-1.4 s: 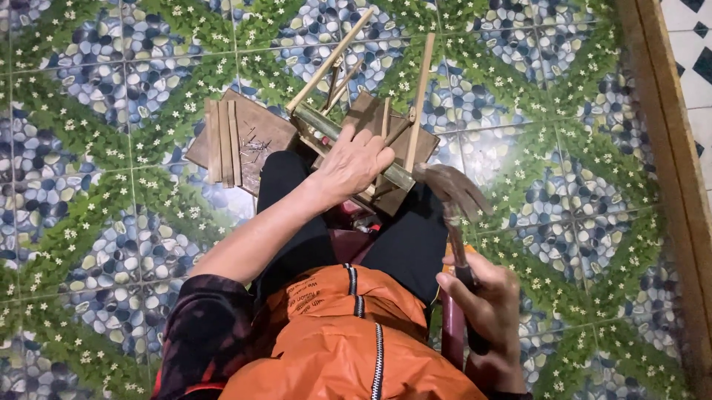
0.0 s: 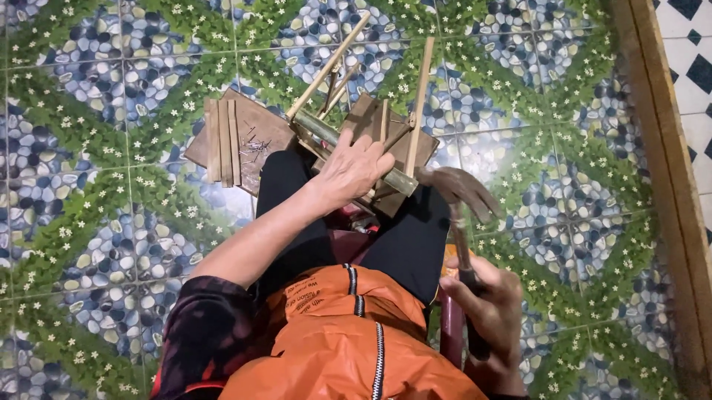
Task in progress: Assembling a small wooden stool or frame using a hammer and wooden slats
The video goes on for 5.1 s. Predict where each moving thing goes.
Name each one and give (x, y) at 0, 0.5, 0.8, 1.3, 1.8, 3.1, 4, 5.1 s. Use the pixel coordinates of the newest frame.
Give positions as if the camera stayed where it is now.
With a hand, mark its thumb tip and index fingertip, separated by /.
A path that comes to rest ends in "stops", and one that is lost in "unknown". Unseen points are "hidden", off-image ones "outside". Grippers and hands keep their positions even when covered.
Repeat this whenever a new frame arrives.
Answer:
claw hammer with black grip: (463, 258) (462, 261) (446, 244) (458, 147) (429, 121) (453, 155) (452, 129) (465, 155)
wooden stool frame: (365, 120) (364, 122) (362, 123) (356, 128) (347, 127) (363, 113) (355, 109) (353, 108)
green bamboo slat: (355, 151) (354, 153) (353, 154) (344, 172) (339, 181) (348, 84) (358, 120) (344, 127)
left hand: (359, 155)/(375, 167) (363, 154)/(376, 166) (371, 158)/(378, 165) (369, 183)/(379, 182) (363, 219)/(379, 195) (352, 120)/(338, 87) (354, 137)/(347, 117) (342, 140)/(334, 123)
right hand: (442, 279)/(445, 269) (442, 283)/(445, 272) (431, 266)/(433, 268) (428, 152)/(440, 149) (400, 134)/(416, 124) (428, 169)/(441, 157) (428, 148)/(437, 138) (440, 174)/(444, 159)

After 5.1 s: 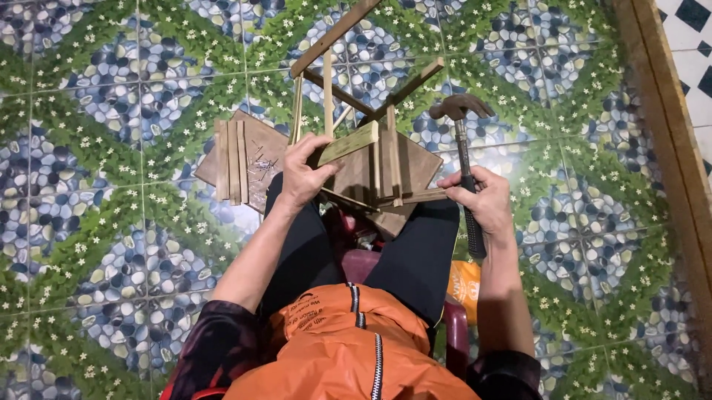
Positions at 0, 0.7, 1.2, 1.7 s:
claw hammer with black grip: (466, 172) (478, 177) (447, 186) (437, 185)
wooden stool frame: (354, 128) (369, 145) (365, 154) (363, 157)
green bamboo slat: (345, 146) (332, 150) (320, 174) (312, 182)
left hand: (344, 158)/(335, 143) (347, 164)/(328, 147) (339, 191)/(329, 164) (333, 191)/(331, 184)
right hand: (441, 191)/(446, 177) (452, 195)/(457, 182) (430, 205)/(433, 193) (420, 202)/(420, 191)

